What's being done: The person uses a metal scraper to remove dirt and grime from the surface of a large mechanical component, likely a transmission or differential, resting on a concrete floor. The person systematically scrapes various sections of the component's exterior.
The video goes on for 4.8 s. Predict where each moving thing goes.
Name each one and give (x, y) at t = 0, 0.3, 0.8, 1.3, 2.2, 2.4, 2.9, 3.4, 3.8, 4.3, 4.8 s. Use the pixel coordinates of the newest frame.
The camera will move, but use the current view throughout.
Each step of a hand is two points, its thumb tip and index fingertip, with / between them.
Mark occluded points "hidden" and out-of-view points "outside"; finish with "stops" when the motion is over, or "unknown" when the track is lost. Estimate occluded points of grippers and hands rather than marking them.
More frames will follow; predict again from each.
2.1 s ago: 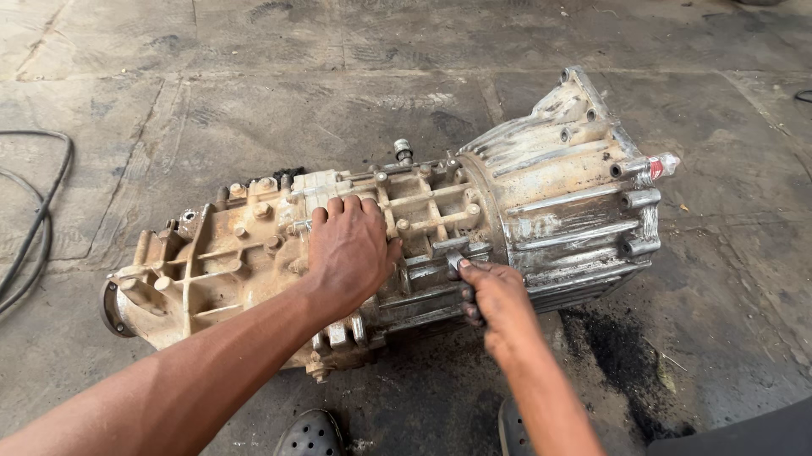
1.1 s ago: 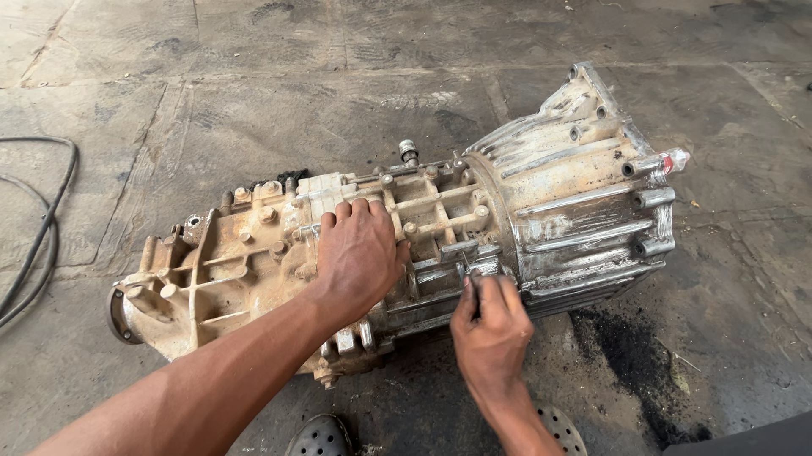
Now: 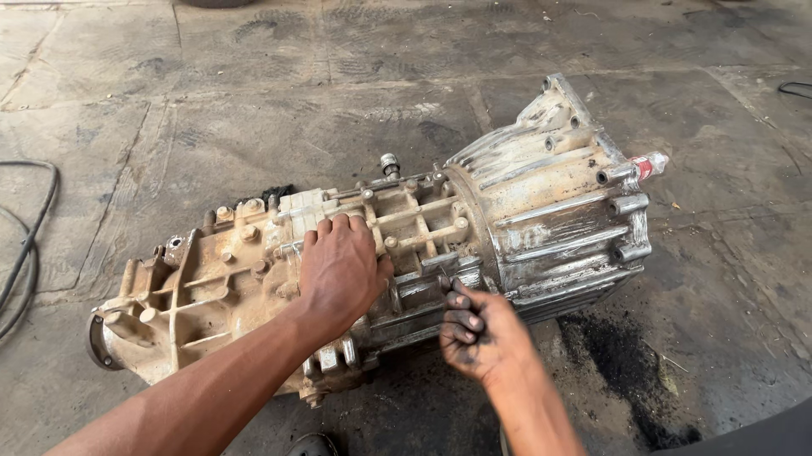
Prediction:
flat metal scraper blade: (448, 285) (447, 308) (440, 281) (446, 274) (453, 276) (474, 286) (457, 285) (449, 275) (454, 278) (445, 283) (443, 270)
left hand: (389, 262)/(353, 232) (390, 260)/(359, 238) (387, 262)/(354, 235) (388, 259)/(357, 236) (388, 263)/(358, 239) (383, 262)/(353, 234) (383, 262)/(356, 239) (387, 263)/(360, 239) (386, 261)/(361, 256) (386, 260)/(357, 252) (391, 259)/(360, 247)
right hand: (455, 286)/(448, 288) (459, 312)/(434, 310) (442, 286)/(426, 300) (448, 274)/(439, 289) (452, 281)/(454, 295) (471, 291)/(465, 328) (454, 293)/(453, 295) (454, 286)/(455, 281) (448, 279)/(444, 290) (452, 284)/(433, 295) (444, 275)/(444, 287)

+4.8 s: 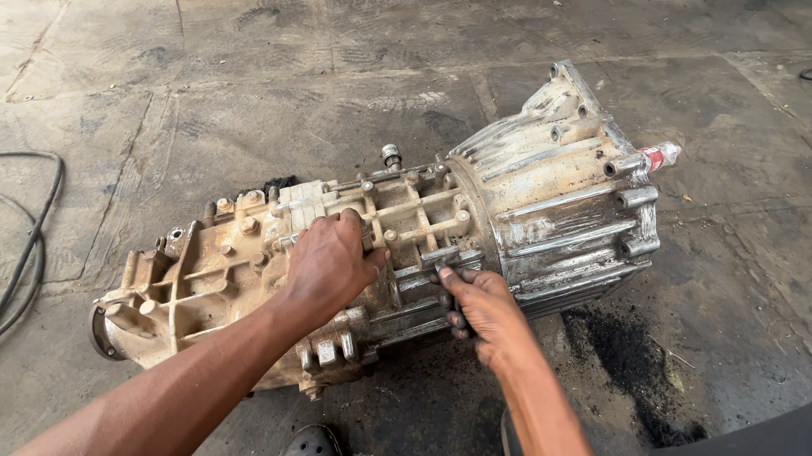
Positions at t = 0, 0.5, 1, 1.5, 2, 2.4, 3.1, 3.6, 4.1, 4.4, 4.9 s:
flat metal scraper blade: (441, 269) (446, 269) (452, 267) (454, 275) (450, 278) (464, 278) (466, 274) (459, 274) (446, 279) (435, 281) (460, 287)
right hand: (442, 274)/(442, 286) (446, 278)/(444, 266) (456, 281)/(463, 270) (448, 282)/(449, 288) (457, 272)/(445, 282) (465, 293)/(468, 290) (466, 291)/(471, 275) (453, 288)/(452, 279) (452, 286)/(450, 274) (441, 292)/(440, 285) (459, 297)/(460, 289)

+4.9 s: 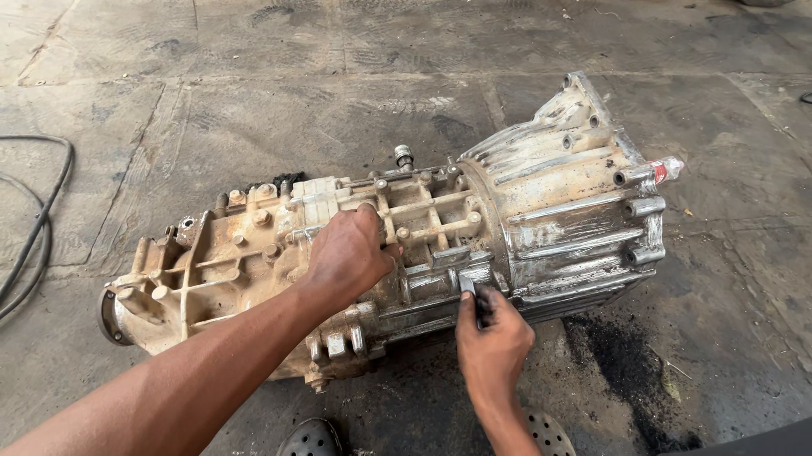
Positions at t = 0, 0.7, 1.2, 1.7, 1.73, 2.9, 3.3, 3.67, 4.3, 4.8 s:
flat metal scraper blade: (468, 286) (467, 287) (466, 284) (450, 279) (452, 275) (444, 262) (451, 297) (450, 301) (462, 315) (445, 338)
left hand: (396, 254)/(368, 242) (395, 250)/(370, 243) (394, 249)/(372, 247) (361, 231)/(370, 231) (362, 234)/(368, 233) (375, 226)/(380, 222) (373, 233)/(378, 225) (368, 224)/(368, 226) (375, 230)/(374, 230) (378, 243)/(378, 235)
right hand: (467, 296)/(468, 289) (465, 291)/(463, 309) (462, 296)/(467, 291) (479, 277)/(476, 285) (477, 275)/(474, 282) (471, 270)/(480, 283) (445, 304)/(451, 302) (453, 317)/(459, 307) (449, 313)/(454, 306) (437, 325)/(447, 294)

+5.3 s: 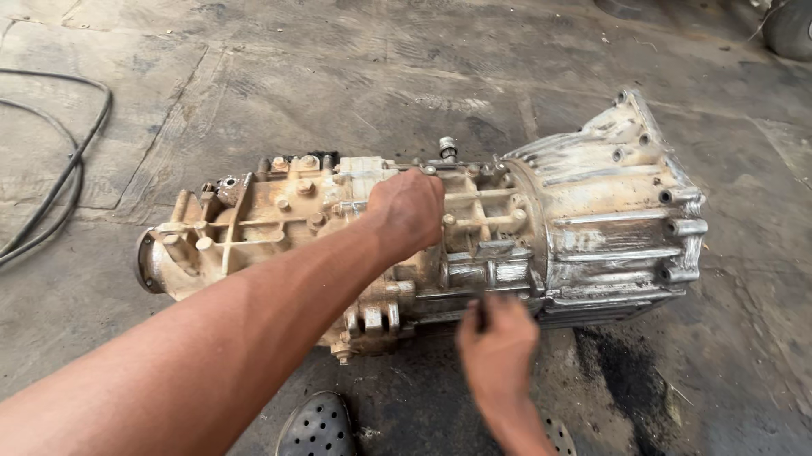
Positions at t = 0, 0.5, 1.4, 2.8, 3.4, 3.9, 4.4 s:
flat metal scraper blade: (481, 307) (487, 309) (481, 305) (477, 286) (466, 297) (487, 283) (461, 288)
left hand: (417, 212)/(415, 213) (417, 206)/(415, 209) (421, 211)/(420, 213) (438, 227)/(419, 203) (440, 220)/(415, 205) (426, 217)/(415, 206) (436, 228)/(421, 206)
right hand: (468, 302)/(469, 301) (472, 304)/(476, 297) (474, 305)/(473, 299) (468, 303)/(469, 286) (458, 317)/(456, 288) (474, 318)/(479, 287) (457, 311)/(458, 284)

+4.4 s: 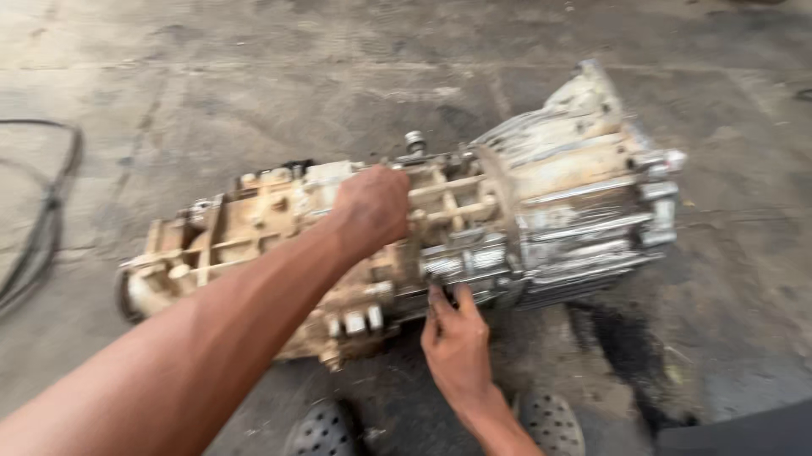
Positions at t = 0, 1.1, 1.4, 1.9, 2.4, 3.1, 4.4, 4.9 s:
flat metal scraper blade: (438, 288) (458, 282) (443, 281) (447, 285) (444, 284) (467, 301) (448, 303) (445, 307)
left hand: (408, 230)/(392, 211) (403, 212)/(399, 206) (416, 230)/(397, 208) (397, 214)/(395, 207) (407, 222)/(392, 209) (399, 204)/(394, 215) (400, 218)/(395, 201) (403, 220)/(400, 210)
right hand: (437, 311)/(435, 284) (454, 309)/(455, 284) (445, 307)/(444, 282) (443, 303)/(442, 287) (446, 308)/(442, 283) (457, 297)/(465, 305) (454, 300)/(456, 308) (448, 298)/(450, 301)

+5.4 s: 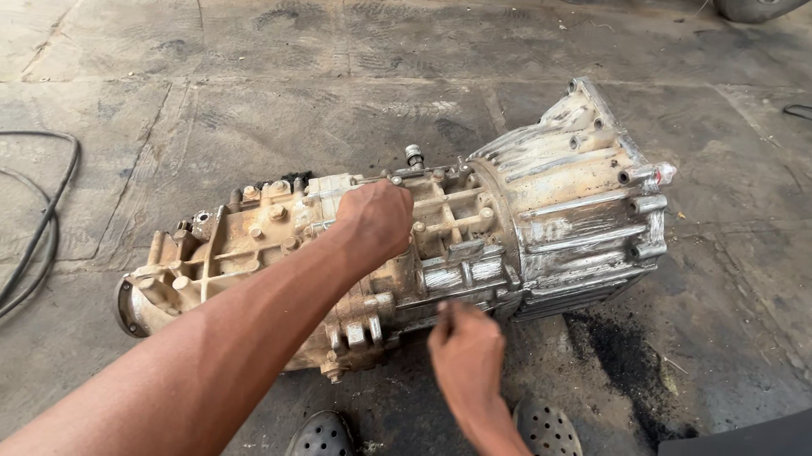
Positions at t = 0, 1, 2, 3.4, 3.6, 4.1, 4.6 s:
flat metal scraper blade: (445, 309) (433, 294) (434, 292) (468, 260) (466, 251) (430, 265) (429, 264)
left hand: (397, 209)/(389, 218) (406, 230)/(382, 233) (412, 237)/(381, 225) (387, 216)/(383, 226) (390, 218)/(384, 224) (415, 231)/(389, 211) (400, 222)/(387, 219)
right hand: (444, 310)/(444, 306) (435, 290)/(432, 299) (431, 283)/(438, 289) (452, 276)/(454, 273) (452, 265)/(447, 274) (429, 264)/(438, 272) (421, 267)/(430, 276)

